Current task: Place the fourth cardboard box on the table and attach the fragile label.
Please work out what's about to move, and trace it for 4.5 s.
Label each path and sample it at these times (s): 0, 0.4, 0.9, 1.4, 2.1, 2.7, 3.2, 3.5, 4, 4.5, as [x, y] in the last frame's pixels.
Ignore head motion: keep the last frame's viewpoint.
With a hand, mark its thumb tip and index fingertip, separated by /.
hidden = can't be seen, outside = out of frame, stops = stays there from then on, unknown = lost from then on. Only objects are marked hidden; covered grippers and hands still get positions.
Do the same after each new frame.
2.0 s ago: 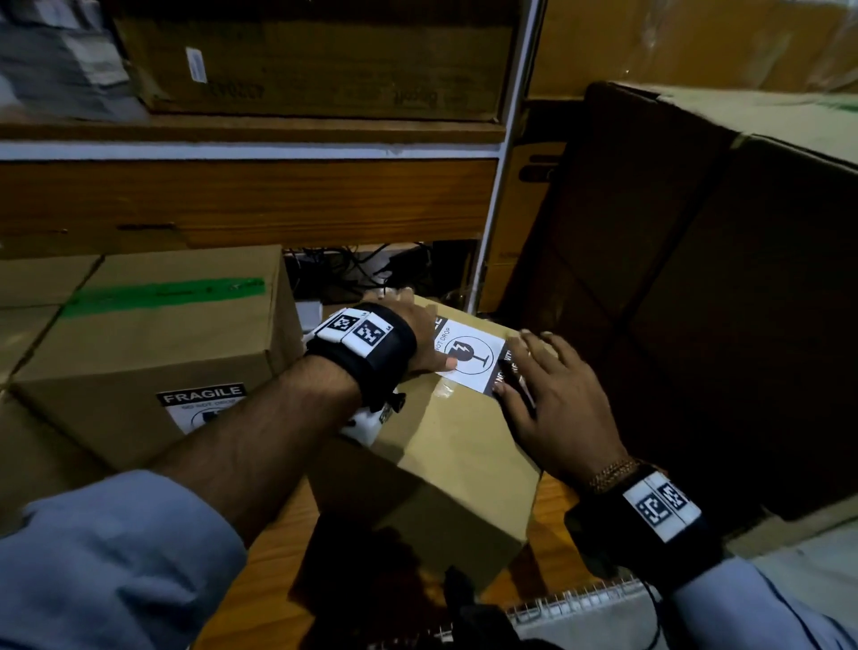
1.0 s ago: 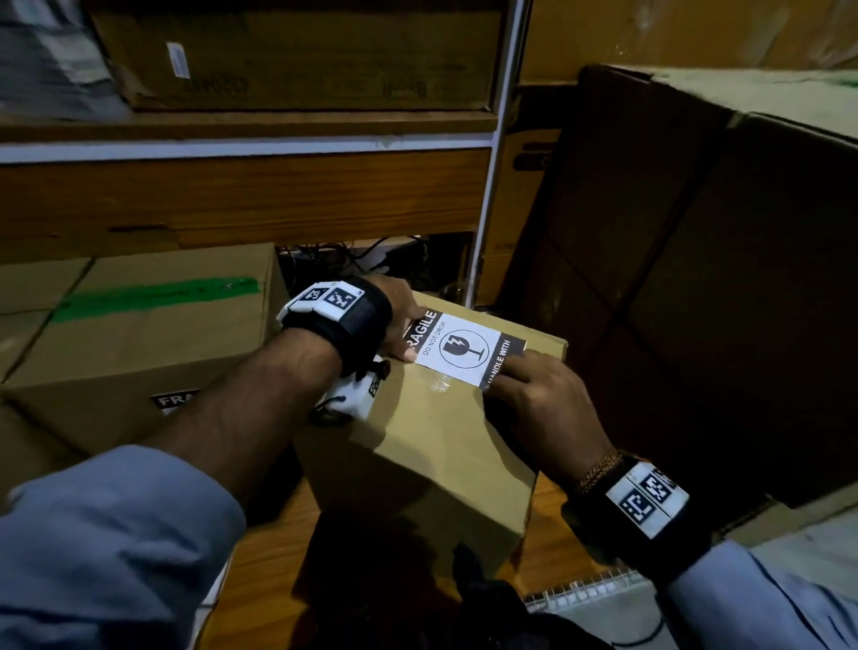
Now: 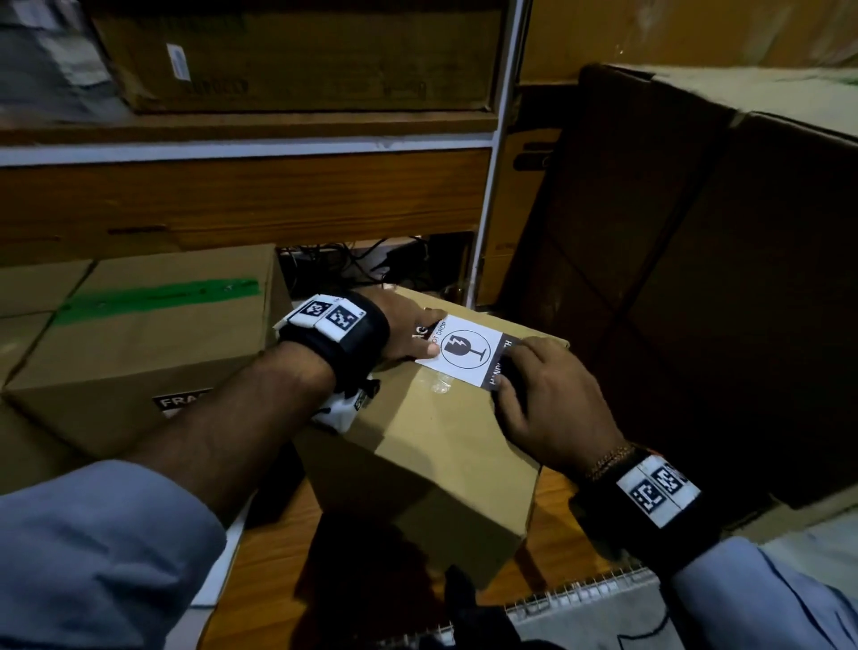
left hand: [441, 341]/[444, 304] [440, 344]/[436, 294] [441, 350]/[421, 311] [447, 352]/[456, 313] [447, 351]/[411, 319] [438, 367]/[406, 312] [464, 374]/[435, 309] [479, 359]/[437, 303] [482, 347]/[442, 266] [211, 415]/[217, 397]
right hand: [503, 380]/[509, 365] [474, 383]/[516, 343] [473, 382]/[520, 364] [485, 382]/[513, 354] [490, 380]/[513, 375] [493, 401]/[501, 337] [486, 389]/[503, 330] [498, 370]/[504, 333] [486, 396]/[506, 333] [472, 396]/[482, 360]

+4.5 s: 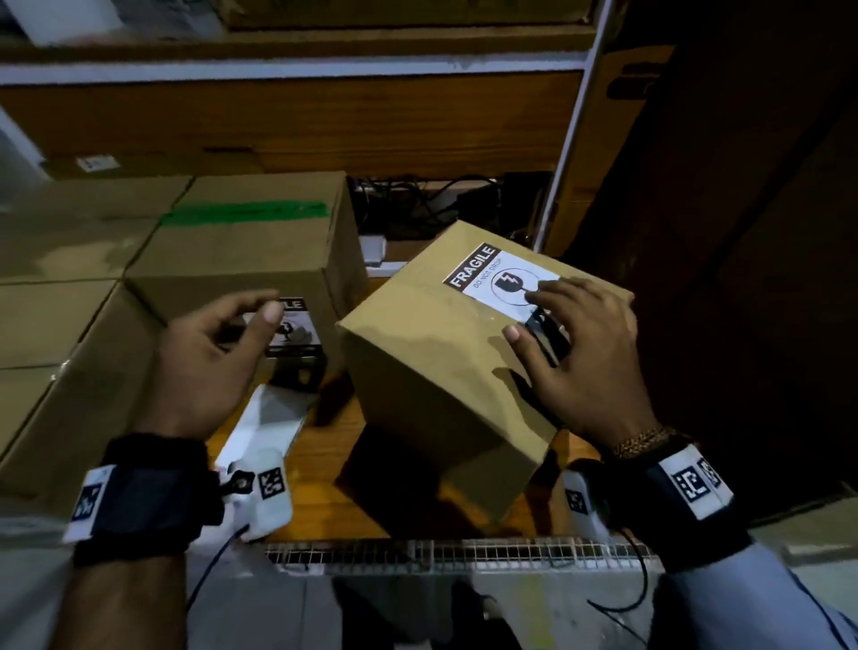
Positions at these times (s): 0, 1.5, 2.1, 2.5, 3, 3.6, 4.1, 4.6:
small cardboard box with fragile label: [469, 362] [445, 379] [470, 406] [418, 398] [440, 377] [400, 391] [402, 374] [408, 387]
folded strip of labels on white backing: [265, 429] [271, 474] [307, 443] [583, 428] [605, 467] [555, 424] [553, 437] [559, 441]
left hand: [273, 305]/[281, 293] [279, 508]/[238, 493] [288, 427]/[290, 389] [444, 438]/[461, 383] [504, 463]/[458, 380] [378, 496]/[360, 391] [384, 432]/[292, 360] [352, 499]/[321, 423]
right hand: [514, 326]/[532, 295] [360, 459]/[393, 361] [358, 431]/[394, 402] [629, 446]/[646, 422] [642, 474]/[651, 458] [573, 450]/[577, 442] [581, 407]/[579, 409] [490, 394]/[520, 387]

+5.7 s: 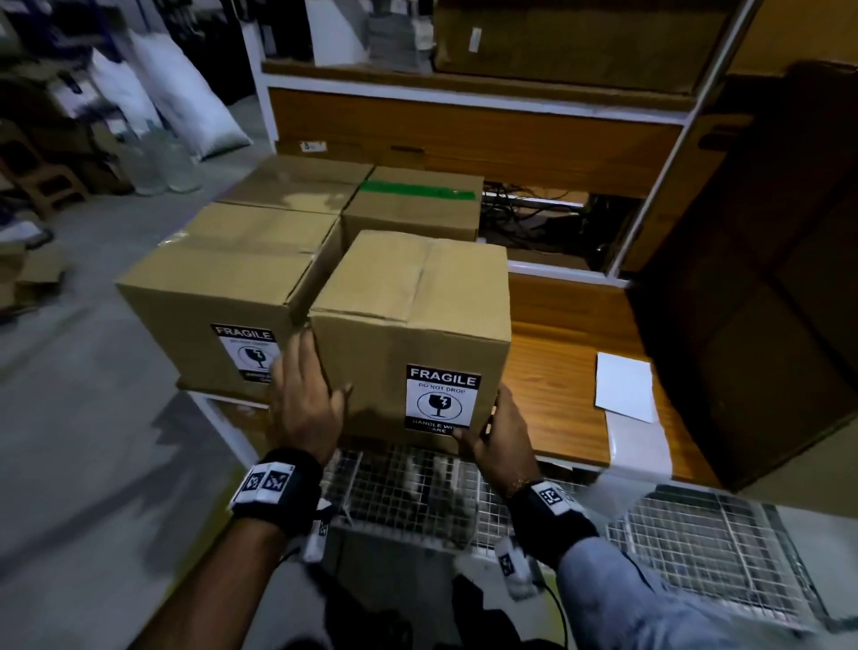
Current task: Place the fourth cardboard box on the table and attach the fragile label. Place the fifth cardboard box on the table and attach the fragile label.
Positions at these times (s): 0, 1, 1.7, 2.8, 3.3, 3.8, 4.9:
small cardboard box with fragile label: [413, 335] [382, 311] [486, 278] stops
plain cardboard box: [824, 288] [824, 288] [824, 288] [824, 288] [824, 288] outside [607, 279]
left hand: [345, 390]/[307, 334] [294, 321]/[289, 291] [601, 324]/[600, 296] outside outside outside [626, 189]/[590, 107]
right hand: [455, 432]/[489, 378] [434, 401]/[453, 360] [606, 433]/[629, 421] [765, 341]/[747, 330] outside outside [770, 261]/outside

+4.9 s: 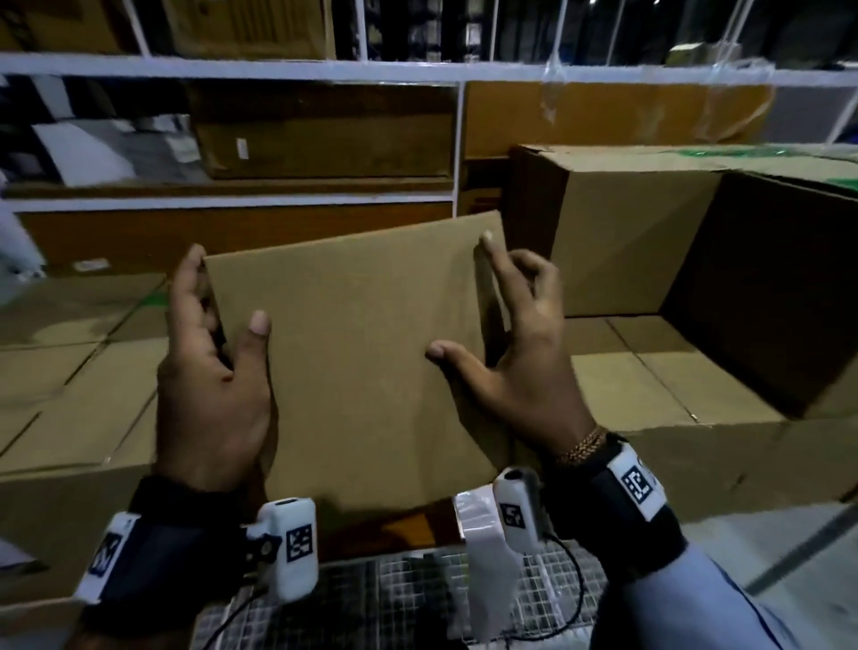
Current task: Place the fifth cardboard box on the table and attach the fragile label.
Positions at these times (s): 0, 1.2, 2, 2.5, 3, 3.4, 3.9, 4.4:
plain cardboard box: [365, 369] [370, 402] [359, 398] [362, 391] [365, 396] [371, 398] [361, 381] [361, 381]
folded strip of labels on white backing: [480, 516] [480, 516] [471, 410] [475, 407] [489, 418] [501, 332] [503, 262] [481, 273]
left hand: [259, 313]/[190, 244] [371, 440]/[354, 371] [348, 445]/[339, 371] [348, 441]/[341, 368] [357, 435]/[344, 366] [370, 428]/[354, 375] [481, 376]/[438, 280] [472, 383]/[467, 338]
right hand: [438, 347]/[495, 240] [500, 423]/[496, 422] [460, 442]/[482, 437] [472, 447]/[483, 442] [496, 444]/[501, 439] [522, 384]/[524, 372] [543, 342]/[548, 331] [497, 347]/[497, 324]

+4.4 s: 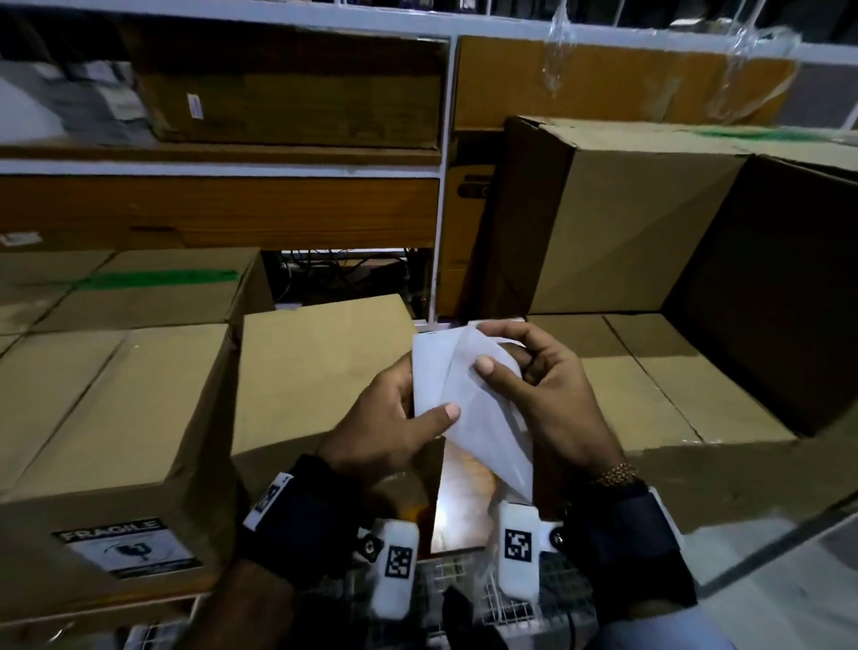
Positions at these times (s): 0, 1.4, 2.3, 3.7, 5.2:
folded strip of labels on white backing: [466, 389] [42, 422] outside outside outside
black and white fragile label: hidden hidden [77, 456] [32, 457] [104, 445]
left hand: [455, 401]/[450, 346] [84, 447]/[54, 389] outside [7, 429]/[31, 396] [5, 411]/[22, 384]
right hand: [485, 362]/[485, 332] [121, 420]/[136, 393] [95, 432]/[130, 408] [109, 452]/[76, 419] [47, 443]/[72, 391]

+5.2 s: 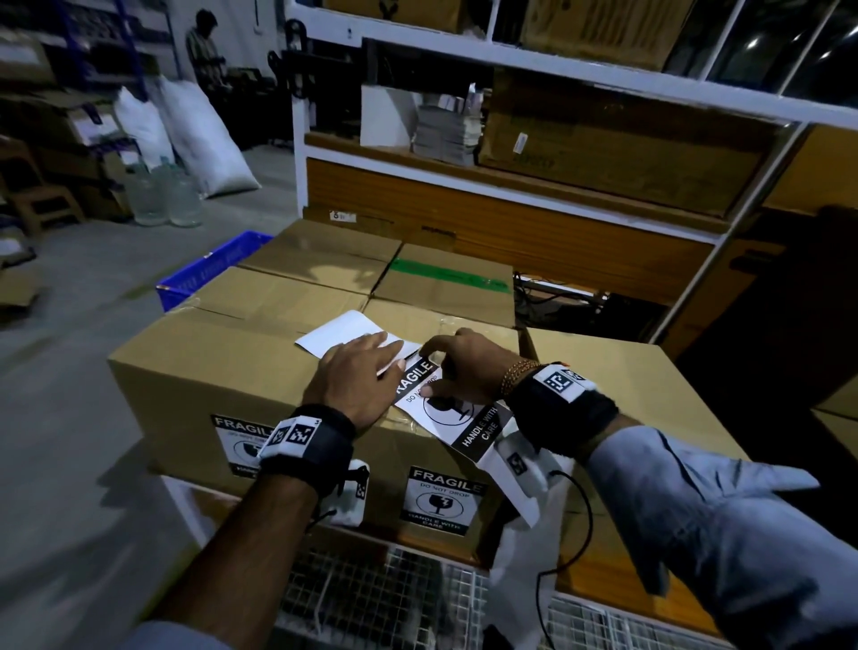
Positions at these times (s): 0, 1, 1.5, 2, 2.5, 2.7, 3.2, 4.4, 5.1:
black and white fragile label: [448, 406] [446, 404] [464, 394] [525, 371] [607, 360] [636, 366] [712, 383] [625, 381] [635, 387]
left hand: [399, 358]/[398, 338] [383, 330]/[395, 336] [392, 340]/[392, 339] [424, 377]/[404, 344] [416, 365]/[394, 334] [428, 355]/[418, 325] [705, 297]/[667, 327] [611, 346]/[602, 342] [623, 353]/[616, 341]
right hand: [419, 391]/[425, 354] [445, 355]/[444, 360] [501, 348]/[505, 347] [595, 335]/[594, 337] [676, 309]/[672, 313] [693, 312]/[695, 312] [729, 337]/[739, 313] [660, 389]/[664, 384] [676, 394]/[682, 372]

